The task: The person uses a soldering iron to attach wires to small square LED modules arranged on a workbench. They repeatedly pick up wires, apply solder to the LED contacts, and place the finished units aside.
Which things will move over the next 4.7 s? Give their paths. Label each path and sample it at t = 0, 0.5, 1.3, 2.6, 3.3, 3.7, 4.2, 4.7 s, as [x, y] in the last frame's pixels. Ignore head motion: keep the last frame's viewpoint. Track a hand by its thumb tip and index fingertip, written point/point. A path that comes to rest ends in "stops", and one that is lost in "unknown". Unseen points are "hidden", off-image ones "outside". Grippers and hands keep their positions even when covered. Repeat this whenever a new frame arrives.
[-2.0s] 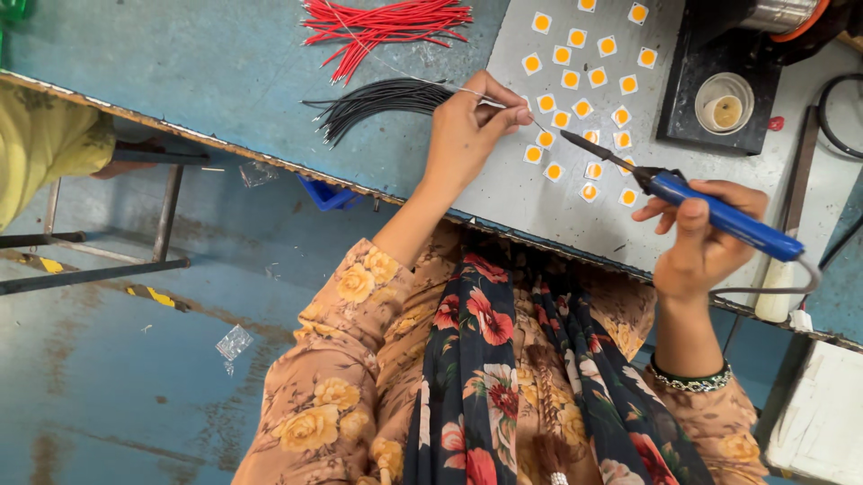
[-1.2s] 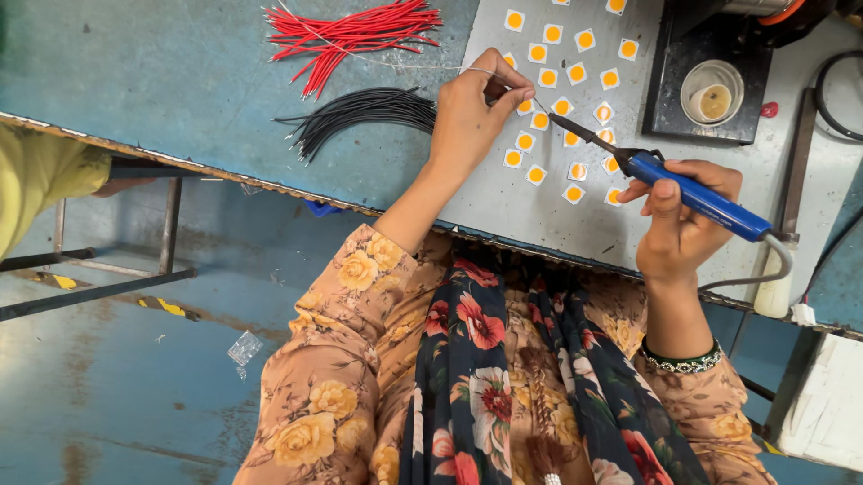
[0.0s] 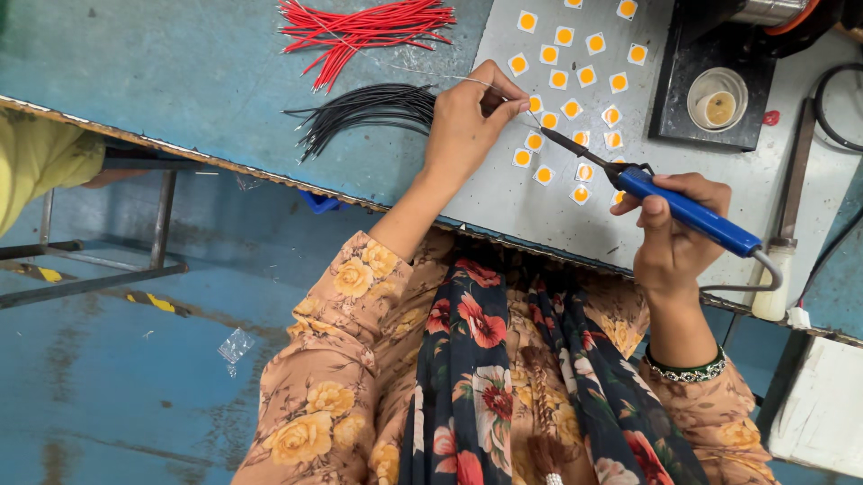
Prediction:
blue soldering iron: [667, 201] [662, 199] [706, 192] [662, 167] [650, 172] [665, 170] [648, 149] [640, 149]
thin silver solder wire: [434, 74] [434, 76] [427, 70] [433, 51] [429, 52] [427, 43] [420, 49] [418, 47]
left hand: [524, 102]/[510, 97] [525, 103]/[511, 98] [521, 96]/[507, 91] [529, 80]/[513, 75] [527, 81]/[512, 77] [521, 69]/[505, 65] [511, 72]/[496, 68] [512, 73]/[498, 67]
right hand: [652, 199]/[667, 186] [644, 199]/[661, 186] [679, 183]/[694, 169] [643, 167]/[661, 157] [631, 171]/[652, 161] [643, 165]/[664, 152] [629, 155]/[650, 143] [616, 150]/[636, 139]

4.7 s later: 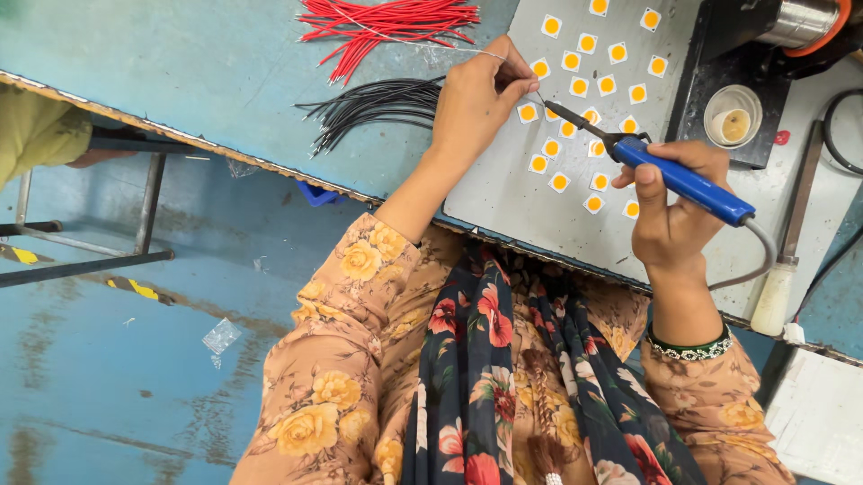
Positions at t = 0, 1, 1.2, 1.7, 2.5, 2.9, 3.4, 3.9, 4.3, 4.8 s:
blue soldering iron: [663, 168] [676, 170] [677, 171] [668, 183] [660, 192] [673, 175] [647, 163] [635, 168] [688, 165] [703, 140]
thin silver solder wire: [440, 46] [440, 43] [438, 37] [439, 64] [441, 64] [429, 59] [427, 58] [426, 58] [426, 56] outside
left hand: [534, 80]/[520, 73] [534, 72]/[519, 67] [529, 67]/[512, 64] [527, 97]/[513, 91] [527, 94]/[511, 89] [516, 84]/[500, 81] [514, 83]/[500, 79] [514, 84]/[502, 81] [514, 77]/[498, 74] [537, 32]/[526, 27]
right hand: [640, 168]/[658, 158] [650, 164]/[671, 153] [652, 167]/[675, 155] [646, 183]/[665, 172] [640, 190]/[662, 178] [646, 177]/[666, 163] [623, 160]/[645, 146] [603, 162]/[627, 153] [672, 175]/[694, 156] [689, 133]/[700, 124]

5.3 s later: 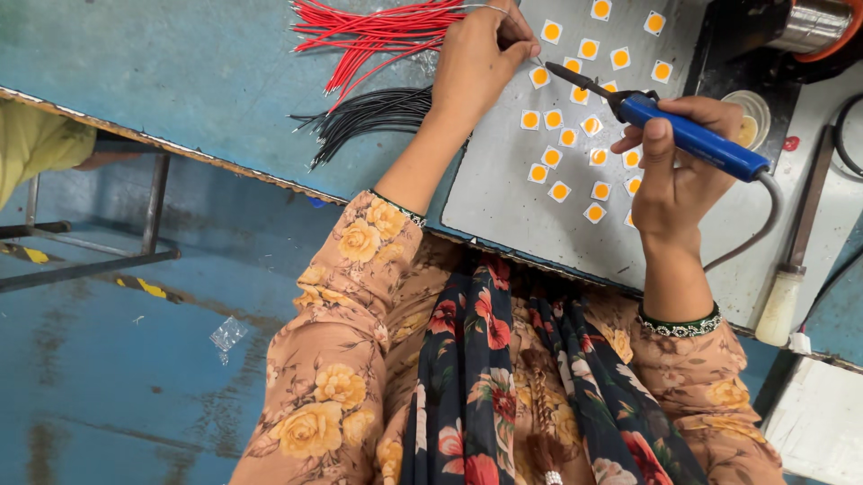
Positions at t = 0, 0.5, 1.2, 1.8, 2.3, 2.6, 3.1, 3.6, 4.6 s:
blue soldering iron: [672, 128] [663, 130] [684, 156] [659, 161] [670, 164] [747, 152] outside outside [834, 351]
thin silver solder wire: [452, 8] [451, 8] [445, 12] [437, 40] [439, 31] outside [383, 19] [395, 56] [464, 174]
left hand: [535, 44]/[523, 39] [534, 44]/[522, 36] [524, 51]/[511, 46] [529, 73]/[513, 68] [528, 65]/[512, 57] [539, 25]/[529, 17] [551, 32]/[555, 26] [558, 118]/[581, 114] [604, 206]/[603, 196]
right hand: [653, 122]/[668, 114] [643, 122]/[658, 114] [664, 147]/[680, 134] [636, 162]/[652, 149] [664, 157]/[683, 143] [746, 146]/[755, 136] outside outside [841, 337]/[834, 315]

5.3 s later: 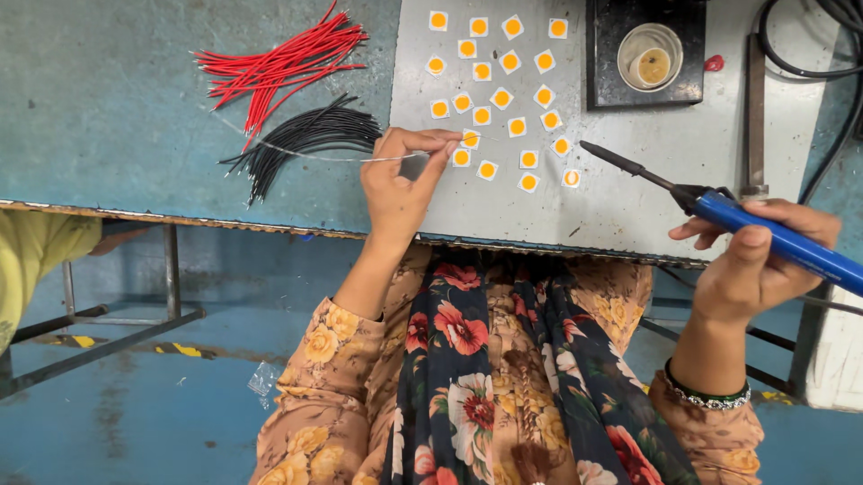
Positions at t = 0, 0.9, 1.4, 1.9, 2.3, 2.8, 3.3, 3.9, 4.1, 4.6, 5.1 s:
blue soldering iron: [748, 229] [694, 203] [667, 184] [655, 183] [646, 190] [655, 211] [639, 208] [664, 173] [650, 154] [636, 152] [634, 153]
thin silver solder wire: [333, 159] [328, 162] [354, 136] [356, 132] [356, 136] [353, 148] [349, 149] [346, 122] [348, 111] stops
left hand: [450, 145]/[438, 147] [457, 145]/[446, 146] [488, 127]/[481, 126] [490, 127]/[483, 122] [488, 123]/[480, 124] [480, 142]/[472, 142] [479, 143]/[470, 144] [469, 111]/[460, 111] [474, 98]/[466, 98] [483, 100]/[474, 98] [470, 96]/[461, 96]
right hand: [748, 224]/[759, 203] [685, 200]/[696, 185] [655, 179]/[671, 167] [637, 178]/[655, 166] [634, 189]/[653, 174] [644, 205]/[659, 190] [628, 213]/[643, 195] [647, 171]/[665, 156] [640, 163]/[657, 146] [621, 148]/[637, 134] [608, 160]/[630, 137]

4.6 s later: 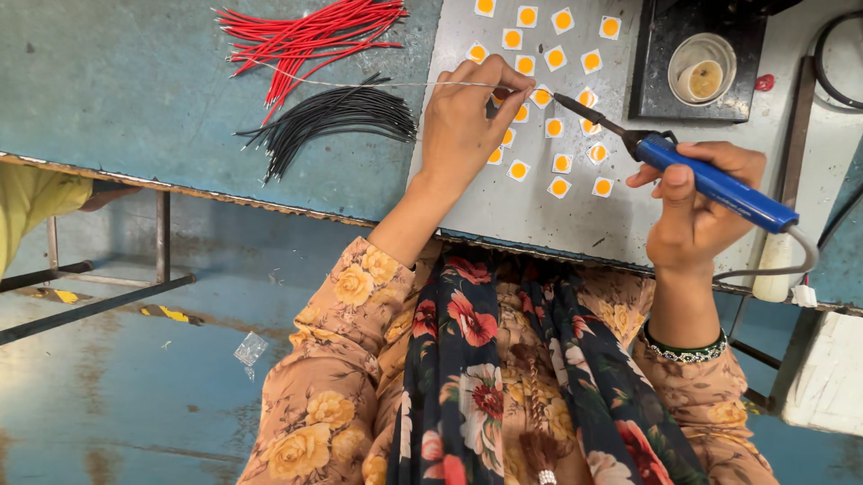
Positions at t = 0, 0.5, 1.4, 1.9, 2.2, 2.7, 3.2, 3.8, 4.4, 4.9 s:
blue soldering iron: [692, 171] [691, 172] [656, 165] [686, 165] [670, 123] [664, 135] [655, 138] [659, 118] [639, 109] [659, 106]
thin silver solder wire: [386, 85] [380, 87] [366, 89] [363, 90] [361, 55] [364, 60] [363, 60] [357, 54] stops
left hand: [528, 92]/[519, 89] [515, 86]/[507, 85] [506, 95]/[497, 92] [501, 83]/[488, 85] [499, 54]/[483, 54] [504, 72]/[491, 70] [509, 70]/[496, 69] [493, 55]/[475, 55] stops
right hand: [678, 166]/[693, 150] [663, 178]/[688, 153] [634, 168]/[656, 151] [656, 158]/[680, 133] [661, 137]/[678, 118] [644, 132]/[663, 115] [640, 141]/[660, 125] [645, 125]/[665, 106] [619, 113]/[641, 93] [629, 108]/[651, 91]

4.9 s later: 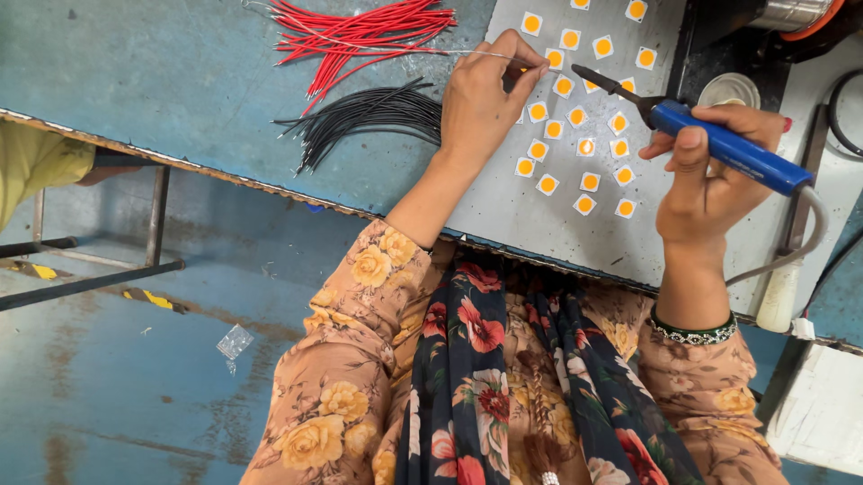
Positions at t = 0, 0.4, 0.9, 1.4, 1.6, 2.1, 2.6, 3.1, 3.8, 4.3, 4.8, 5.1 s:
blue soldering iron: [704, 137] [690, 136] [677, 136] [732, 127] [776, 117] [718, 103] [701, 107] [700, 107] [694, 105] [693, 103] [704, 103] [693, 103]
thin silver solder wire: [405, 50] [408, 49] [408, 49] [397, 3] [389, 29] [408, 38] [407, 36] stops
left hand: [543, 67]/[528, 66] [546, 68]/[532, 66] [545, 67]/[534, 64] [546, 21]/[530, 16] [554, 34]/[539, 28] [550, 60]/[540, 56] [548, 58]/[538, 54] stops
right hand: [678, 136]/[695, 122] [674, 133]/[691, 119] [658, 133]/[681, 121] [728, 119]/[740, 108] [754, 109]/[761, 97] [696, 103]/[712, 95] [675, 105]/[691, 94] [678, 107]/[694, 96] [672, 98]/[689, 90] [671, 101]/[689, 93] [683, 98]/[699, 93] [674, 100]/[693, 91]

